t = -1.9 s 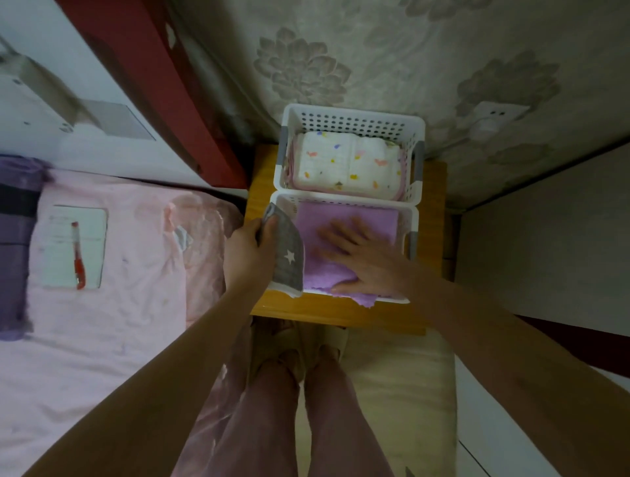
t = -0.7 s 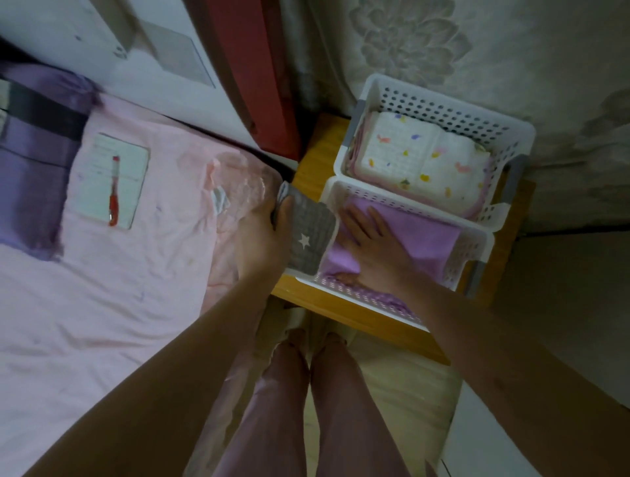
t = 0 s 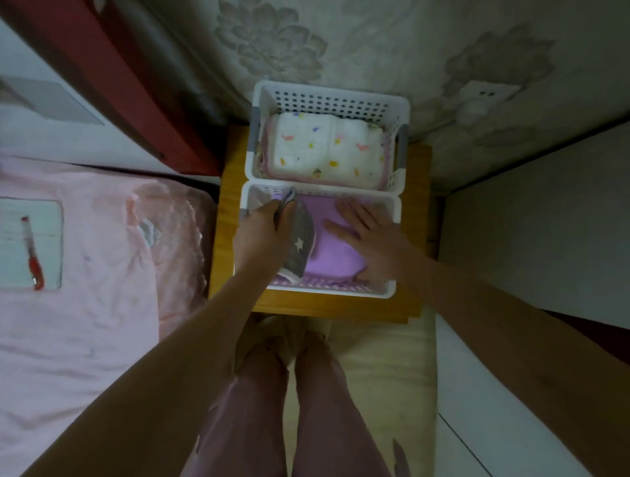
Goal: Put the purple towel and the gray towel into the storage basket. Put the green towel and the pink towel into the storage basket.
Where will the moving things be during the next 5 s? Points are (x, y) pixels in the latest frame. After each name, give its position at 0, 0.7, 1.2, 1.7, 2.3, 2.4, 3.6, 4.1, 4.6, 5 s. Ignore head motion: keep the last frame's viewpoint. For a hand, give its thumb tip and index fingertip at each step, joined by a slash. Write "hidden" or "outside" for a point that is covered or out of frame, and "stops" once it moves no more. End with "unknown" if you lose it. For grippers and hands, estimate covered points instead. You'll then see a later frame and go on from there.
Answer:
gray star-patterned towel: (296, 237) (246, 230) (244, 229) (320, 233) (321, 237) (321, 237) hidden hidden hidden hidden
left hand: (289, 201)/(286, 224) (225, 194)/(227, 222) (217, 192)/(233, 215) (295, 202)/(297, 213) (258, 222)/(237, 201) (254, 232)/(240, 212) outside outside outside unknown
right hand: (357, 278)/(332, 220) (298, 265)/(291, 217) (301, 219)/(302, 204) (343, 221)/(343, 228) (294, 248)/(298, 213) (291, 255)/(294, 213) outside outside outside outside

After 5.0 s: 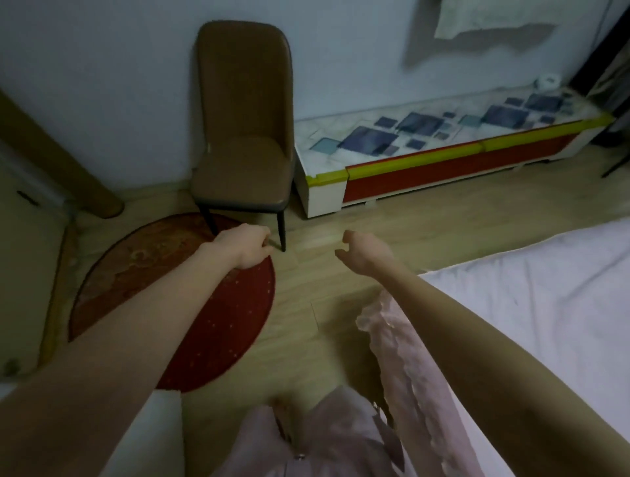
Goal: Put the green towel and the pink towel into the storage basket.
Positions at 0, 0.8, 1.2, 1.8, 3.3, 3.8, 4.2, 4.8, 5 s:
left hand: (274, 248)/(270, 239) (428, 97)/(423, 98) (526, 73)/(522, 77) outside outside outside outside outside outside
right hand: (336, 251)/(345, 242) (466, 111)/(475, 114) (557, 85)/(567, 90) outside outside outside outside outside outside

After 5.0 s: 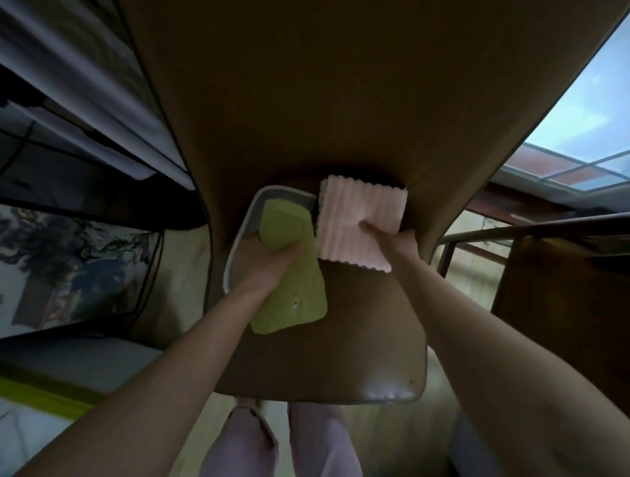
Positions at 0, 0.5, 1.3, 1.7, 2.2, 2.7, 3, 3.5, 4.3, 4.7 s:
green towel: (289, 266) (283, 269) outside outside hidden hidden hidden hidden hidden hidden
pink ribbed towel: (360, 223) (364, 234) outside outside hidden hidden hidden hidden hidden hidden
left hand: (303, 236)/(269, 230) (300, 238)/(271, 228) outside unknown
right hand: (359, 222)/(399, 230) (373, 230)/(400, 233) outside unknown

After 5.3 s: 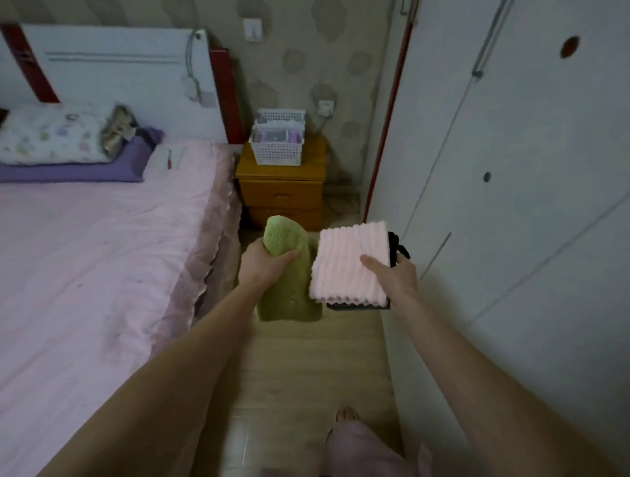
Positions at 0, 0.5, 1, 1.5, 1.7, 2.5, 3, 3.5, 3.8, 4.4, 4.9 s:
green towel: (289, 270) (263, 169) (245, 116) (259, 104) (274, 107) (272, 125) (261, 114) (273, 128) stops
pink ribbed towel: (351, 265) (314, 154) (295, 108) (297, 88) (303, 90) (300, 102) (304, 99) (310, 107) (309, 108) (312, 114) (301, 104)
left hand: (299, 249)/(277, 241) (266, 150)/(250, 153) (247, 100)/(237, 105) (260, 93)/(251, 100) (274, 96)/(268, 104) (269, 117)/(266, 124) (256, 106)/(253, 116) (269, 128)/(266, 137) (279, 119)/(261, 115) (292, 133)/(285, 128) (294, 134)/(290, 128)
right hand: (361, 256)/(377, 251) (318, 145)/(333, 145) (298, 100)/(310, 106) (299, 81)/(312, 87) (305, 83)/(317, 91) (303, 96)/(312, 101) (306, 92)/(318, 99) (312, 101)/(323, 109) (311, 103)/(322, 109) (314, 109)/(323, 116) (303, 100)/(310, 107)

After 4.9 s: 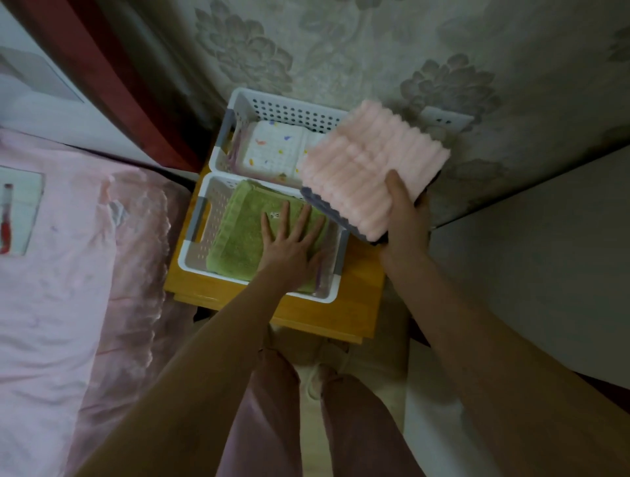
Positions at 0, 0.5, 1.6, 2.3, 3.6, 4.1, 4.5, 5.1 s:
pink ribbed towel: (374, 170) (361, 163) (369, 180) (279, 209) (280, 242) stops
left hand: (327, 248)/(323, 213) (291, 245)/(257, 200) (294, 247)/(243, 206) (193, 154)/(246, 192) (257, 222)/(258, 190) (262, 223)/(264, 199) (240, 228)/(242, 196) (78, 287)/(75, 267)
right hand: (385, 173)/(401, 174) (360, 159)/(373, 164) (378, 184)/(388, 185) (280, 205)/(291, 197) (274, 228)/(297, 201) (276, 231)/(298, 207) (266, 240)/(289, 211) (157, 234)/(157, 204)

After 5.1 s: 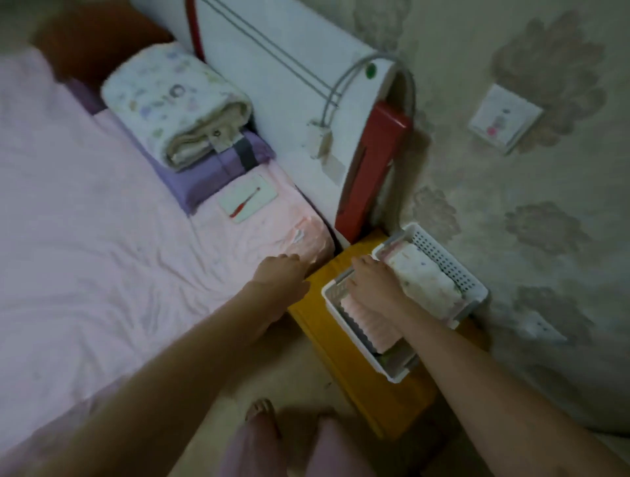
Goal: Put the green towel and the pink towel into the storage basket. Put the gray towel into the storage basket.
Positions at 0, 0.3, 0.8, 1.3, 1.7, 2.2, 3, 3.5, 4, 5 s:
left hand: (310, 278)/(305, 267) (141, 327)/(136, 308) outside unknown
right hand: (348, 276)/(352, 261) (180, 302)/(184, 285) outside unknown

